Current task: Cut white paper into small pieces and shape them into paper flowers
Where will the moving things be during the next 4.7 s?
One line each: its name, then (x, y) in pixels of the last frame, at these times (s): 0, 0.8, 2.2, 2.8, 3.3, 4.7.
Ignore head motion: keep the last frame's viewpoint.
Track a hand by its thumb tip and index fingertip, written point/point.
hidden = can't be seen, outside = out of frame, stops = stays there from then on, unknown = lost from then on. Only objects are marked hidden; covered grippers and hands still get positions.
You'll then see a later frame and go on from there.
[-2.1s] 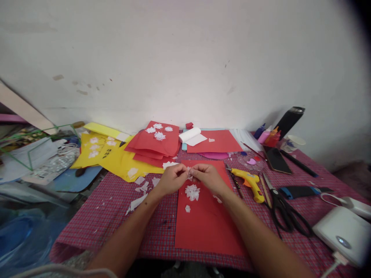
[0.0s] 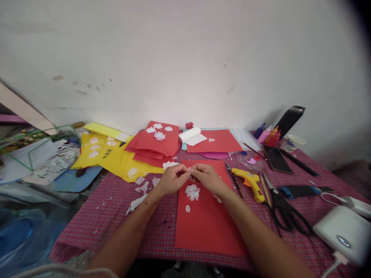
small white paper square: (189, 169) (189, 169) (188, 169) (186, 169) (178, 160) (183, 166)
left hand: (188, 174)/(188, 177) (187, 174)/(187, 177) (187, 173)/(185, 177) (183, 169)/(182, 172) (176, 163)/(174, 166) (183, 166)/(182, 171)
right hand: (189, 170)/(192, 177) (189, 172)/(191, 176) (189, 171)/(192, 177) (200, 164)/(200, 168) (200, 162)/(199, 166) (197, 167)/(194, 170)

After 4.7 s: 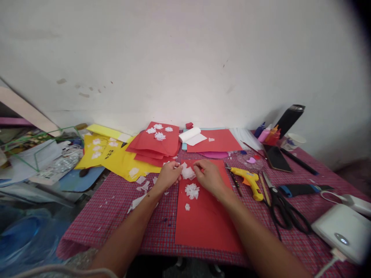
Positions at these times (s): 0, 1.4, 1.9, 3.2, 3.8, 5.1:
small white paper square: (183, 166) (176, 166) (175, 166) (187, 169) (185, 166) (187, 168)
left hand: (182, 166)/(182, 171) (169, 170)/(171, 167) (169, 167)/(169, 168) (184, 167)/(181, 165) (187, 170)/(183, 175) (188, 171)/(186, 176)
right hand: (197, 167)/(193, 170) (196, 167)/(193, 170) (196, 168)/(193, 170) (190, 169)/(192, 175) (192, 170)/(192, 172) (190, 172)/(189, 176)

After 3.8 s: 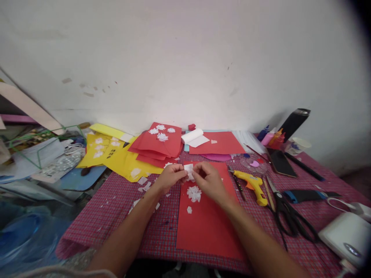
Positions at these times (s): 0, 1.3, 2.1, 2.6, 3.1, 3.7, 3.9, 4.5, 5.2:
small white paper square: (188, 168) (190, 170) (191, 170) (195, 167) (201, 163) (200, 164) (197, 166) (192, 168) (191, 170)
left hand: (190, 172)/(186, 176) (190, 173)/(188, 178) (188, 172)/(187, 175) (186, 170)/(184, 172) (184, 168)/(182, 170) (185, 174)/(189, 172) (185, 170)/(188, 169) (189, 172)/(191, 172) (189, 172)/(191, 176)
right hand: (195, 172)/(195, 174) (193, 174)/(191, 178) (195, 170)/(196, 174) (201, 167)/(202, 170) (207, 164)/(207, 165) (205, 165)/(206, 167) (201, 166)/(203, 169) (194, 170)/(194, 174) (194, 173)/(194, 176)

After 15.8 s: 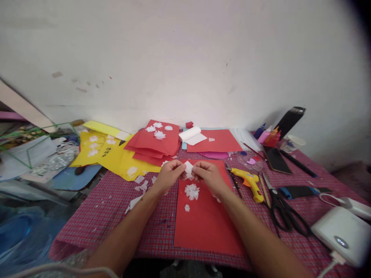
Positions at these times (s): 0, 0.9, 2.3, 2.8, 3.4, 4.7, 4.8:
left hand: (186, 165)/(185, 170) (188, 171)/(190, 172) (189, 170)/(190, 175) (189, 169)/(189, 176) (187, 169)/(189, 173) stops

